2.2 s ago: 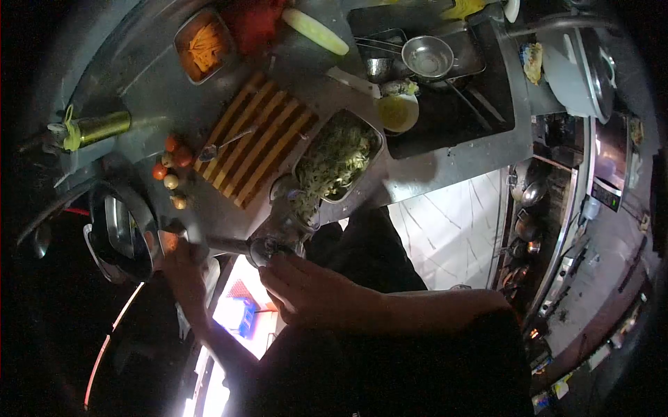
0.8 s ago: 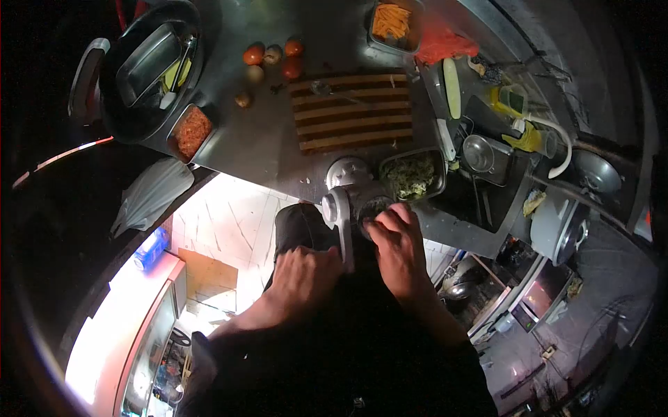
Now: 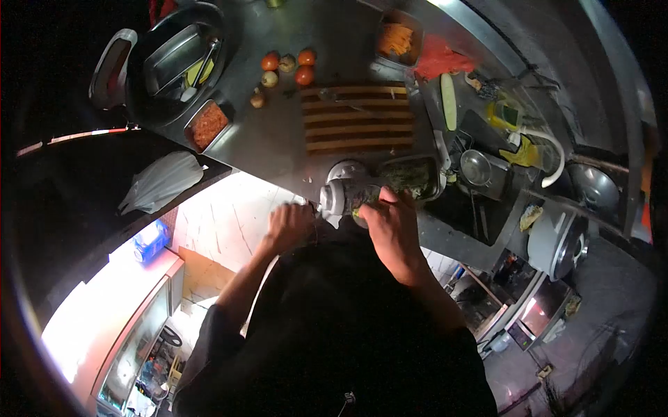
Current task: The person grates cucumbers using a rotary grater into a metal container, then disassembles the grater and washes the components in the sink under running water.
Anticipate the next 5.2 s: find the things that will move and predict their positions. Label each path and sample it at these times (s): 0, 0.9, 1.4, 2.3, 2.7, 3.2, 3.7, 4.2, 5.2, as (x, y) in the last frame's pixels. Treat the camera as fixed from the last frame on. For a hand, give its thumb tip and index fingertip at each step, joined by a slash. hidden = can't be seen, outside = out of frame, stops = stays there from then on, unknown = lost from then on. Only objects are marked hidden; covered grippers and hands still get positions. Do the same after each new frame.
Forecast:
white hand-crank rotary grater: (344, 198) (378, 197) (369, 199) (354, 216) (335, 194) (274, 219) (283, 216) (317, 202) (353, 201)
long peeled cucumber piece: (449, 101) (448, 97) (467, 111) (382, 219) hidden hidden hidden hidden (374, 214)
short cucumber stub: (357, 213) (378, 212) hidden hidden hidden hidden hidden hidden hidden
left hand: (307, 216)/(302, 212) (331, 206)/(326, 229) (331, 223)/(325, 243) (330, 237)/(318, 247) (311, 238)/(308, 234) (260, 159)/(251, 152) (256, 146)/(239, 133) (294, 228)/(285, 216) (316, 248)/(313, 236)
right hand: (369, 216)/(366, 215) (452, 111)/(463, 104) (483, 116)/(477, 116) (411, 239)/(426, 223) (407, 232)/(418, 221) (411, 215)/(421, 200) (392, 221)/(401, 203) (389, 238)/(399, 219) (402, 237)/(401, 218)

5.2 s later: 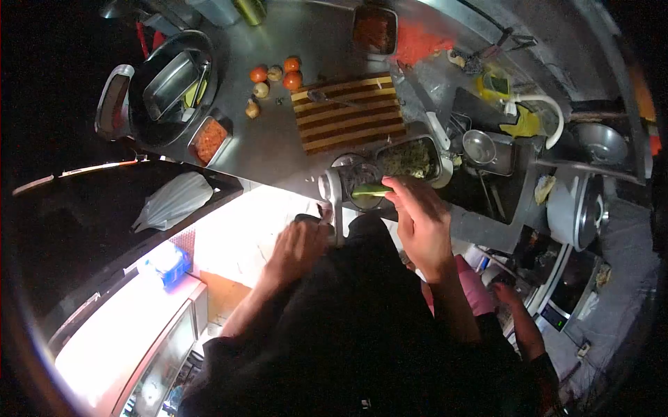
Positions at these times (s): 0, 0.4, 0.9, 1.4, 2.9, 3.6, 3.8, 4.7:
white hand-crank rotary grater: (350, 186) (344, 187) (347, 180) (347, 179) (366, 183) (344, 184) (341, 184) (321, 191)
long peeled cucumber piece: (369, 191) (362, 193) (360, 198) (355, 198) hidden (355, 194) (354, 195) hidden
left hand: (320, 237)/(314, 225) (298, 140)/(296, 130) (313, 158)/(312, 150) (307, 182)/(303, 176) (312, 229)/(314, 220) (312, 220)/(310, 214) (308, 133)/(300, 129) (325, 221)/(314, 215)
right hand: (396, 203)/(388, 180) (390, 197)/(378, 184) (393, 202)/(379, 189) (385, 204)/(371, 192) (381, 204)/(370, 186) (378, 201)/(369, 196) (376, 199)/(366, 197) (368, 190)/(368, 187)

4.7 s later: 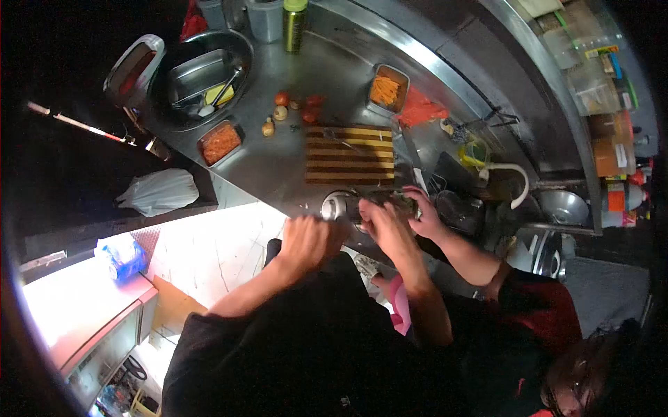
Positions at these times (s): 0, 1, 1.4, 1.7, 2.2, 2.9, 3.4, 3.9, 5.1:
white hand-crank rotary grater: (342, 208) (381, 212) (362, 214) (346, 212) stops
left hand: (332, 238)/(324, 230) (337, 172)/(332, 168) (310, 250)/(310, 242) (299, 188)/(296, 186) (259, 198)/(265, 217) (242, 249)/(241, 256) (260, 244)/(259, 247) (249, 251)/(251, 257) (257, 207)/(259, 220)
right hand: (370, 219)/(371, 216) (384, 247)/(388, 241) (380, 250)/(382, 245) (375, 259)/(379, 254) (363, 246)/(375, 232) (358, 233)/(367, 222) (360, 230)/(360, 226) (408, 224)/(414, 218) (480, 197)/(479, 193)

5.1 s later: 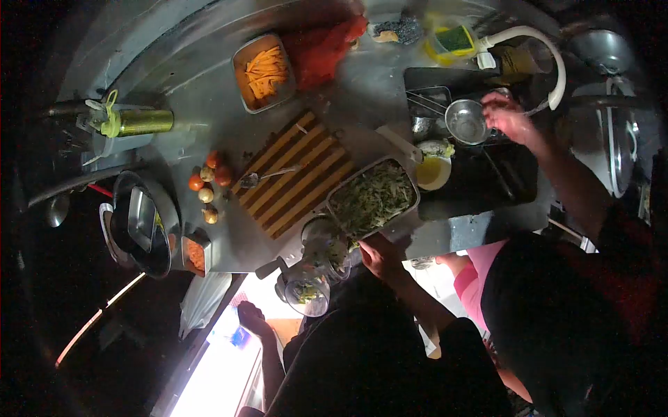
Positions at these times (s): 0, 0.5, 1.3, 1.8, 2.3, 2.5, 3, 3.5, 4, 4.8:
handful of cucumber shreds: hidden hidden hidden hidden hidden hidden hidden (347, 259) (347, 258) (350, 276)
left hand: (243, 303)/(252, 311) (293, 232)/(296, 220) (257, 257)/(262, 267) (334, 275)/(344, 281) (336, 262)/(347, 264) (328, 267)/(343, 262) (330, 267)/(346, 262) (321, 285)/(312, 268) (331, 286)/(315, 272) (343, 282)/(327, 274)
right hand: (494, 110)/(490, 104) (452, 153)/(451, 150) (344, 233)/(337, 219) (357, 246)/(344, 231) (352, 266)/(351, 250) (353, 266)/(353, 250) (358, 262)/(356, 252) (350, 265)/(349, 250) (349, 267)/(352, 248) (355, 296)/(338, 290)

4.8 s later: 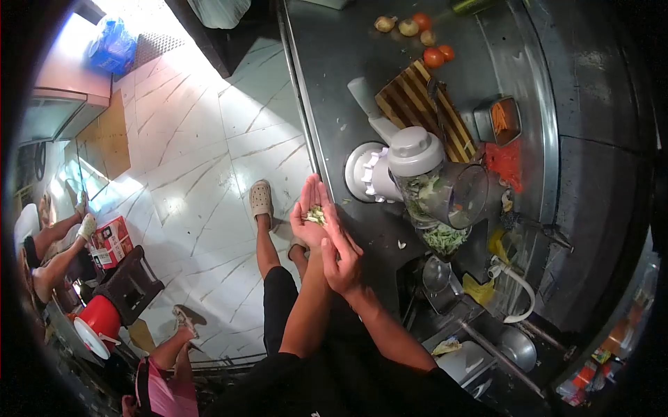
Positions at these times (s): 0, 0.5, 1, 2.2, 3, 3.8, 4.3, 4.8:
metal container of grated cucumber: (447, 236) (447, 236) (447, 236) (461, 245) (509, 259) stops
left hand: (296, 205)/(308, 181) (297, 209)/(309, 191) (428, 235)/(418, 267) (467, 288)/(469, 269) (366, 173)/(357, 147) (397, 232)/(393, 221) (404, 223)/(400, 218) (406, 228)/(398, 222)
right hand: (331, 240)/(331, 212) (344, 248)/(339, 227) (429, 302)/(424, 295) (447, 257)/(453, 241) (422, 251)/(437, 223) (421, 235)/(432, 195) (413, 241)/(417, 208) (422, 250)/(430, 220)

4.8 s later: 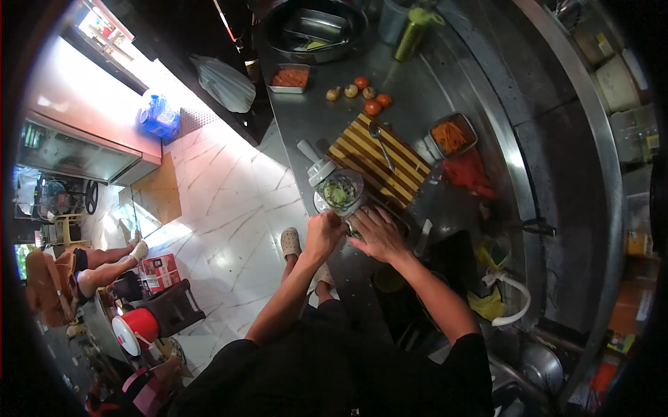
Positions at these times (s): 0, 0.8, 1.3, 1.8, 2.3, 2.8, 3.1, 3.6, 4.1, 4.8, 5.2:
left hand: (343, 227)/(337, 223) (307, 204)/(310, 201) (328, 129)/(329, 137) (304, 134)/(316, 137) (293, 157)/(299, 163) (316, 118)/(320, 130) (270, 167)/(275, 180) (285, 151)/(297, 159) (277, 213)/(289, 221) (276, 222)/(285, 226) (304, 149)/(310, 153)
right hand: (351, 239)/(351, 216) (368, 226)/(361, 205) (370, 204)/(360, 202) (366, 194)/(364, 193) (366, 188)/(359, 186) (378, 179)/(364, 179) (377, 178)/(360, 180) (378, 188)/(361, 193) (399, 229)/(392, 223) (381, 248)/(384, 230) (376, 207)/(360, 205)

